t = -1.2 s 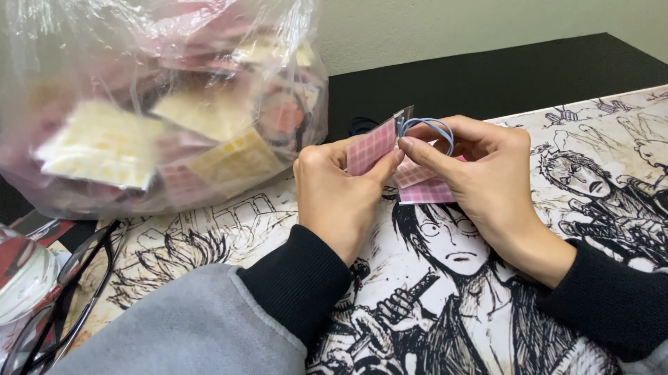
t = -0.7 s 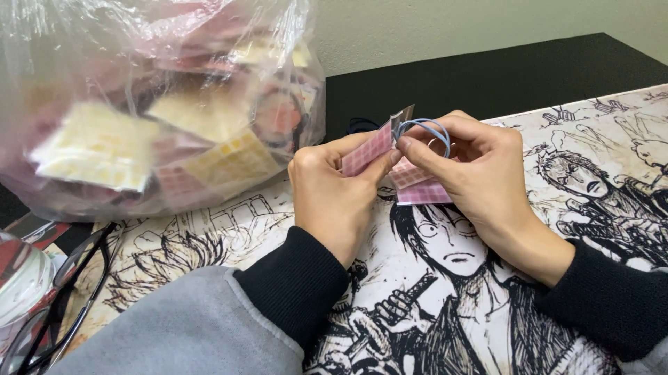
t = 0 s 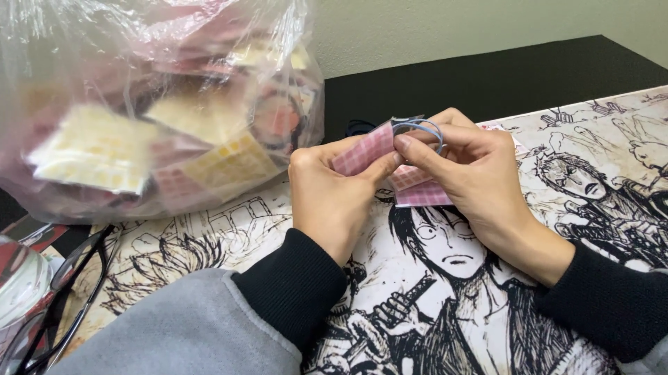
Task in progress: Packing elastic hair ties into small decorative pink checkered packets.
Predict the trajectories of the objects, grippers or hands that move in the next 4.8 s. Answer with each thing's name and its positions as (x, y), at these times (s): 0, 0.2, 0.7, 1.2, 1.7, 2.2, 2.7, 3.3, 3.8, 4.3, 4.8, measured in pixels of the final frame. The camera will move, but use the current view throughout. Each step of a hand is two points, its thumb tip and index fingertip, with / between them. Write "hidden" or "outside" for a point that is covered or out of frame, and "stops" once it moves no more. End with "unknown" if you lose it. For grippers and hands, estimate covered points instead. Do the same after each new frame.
pink checkered packet: (366, 149) (360, 144) (370, 149) (396, 146) (404, 150) (392, 139) (403, 146) (403, 135) (406, 130) (386, 115) (396, 148)
light blue hair ties: (417, 138) (414, 134) (416, 137) (438, 125) (442, 142) hidden hidden hidden hidden hidden hidden
left hand: (402, 151)/(394, 145) (400, 143)/(391, 135) (411, 155)/(407, 144) (392, 140)/(387, 133) (399, 148)/(389, 128) (390, 144)/(379, 125) (399, 150)/(389, 130) (396, 142)/(381, 122) (391, 142)/(377, 129) (376, 133)/(368, 126) (400, 140)/(402, 135)
right hand: (403, 145)/(397, 136) (403, 144)/(398, 132) (398, 151)/(394, 134) (421, 127)/(411, 122) (407, 140)/(392, 135) (419, 134)/(410, 124) (408, 141)/(390, 147) (413, 133)/(394, 155) (409, 135)/(389, 152) (417, 141)/(411, 109) (427, 125)/(415, 113)

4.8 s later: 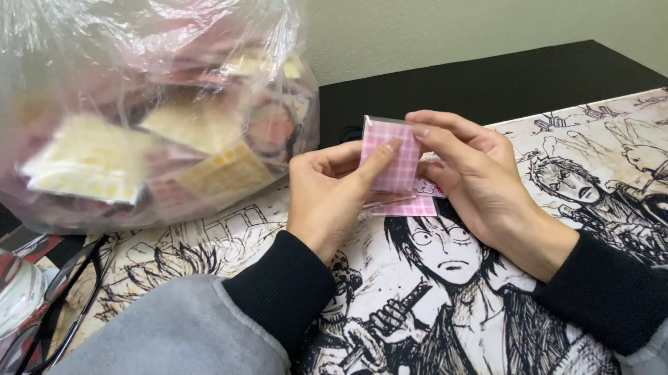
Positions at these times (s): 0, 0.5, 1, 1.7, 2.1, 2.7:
pink checkered packet: (390, 155) (382, 148) (410, 172) (408, 163) (387, 156) (391, 164)
left hand: (394, 147)/(396, 141) (383, 137)/(387, 134) (420, 159)/(424, 164) (413, 152)/(421, 156) (397, 142)/(394, 135) (370, 146)/(377, 162)
right hand: (421, 131)/(409, 120) (424, 124)/(403, 121) (422, 127)/(406, 136) stops

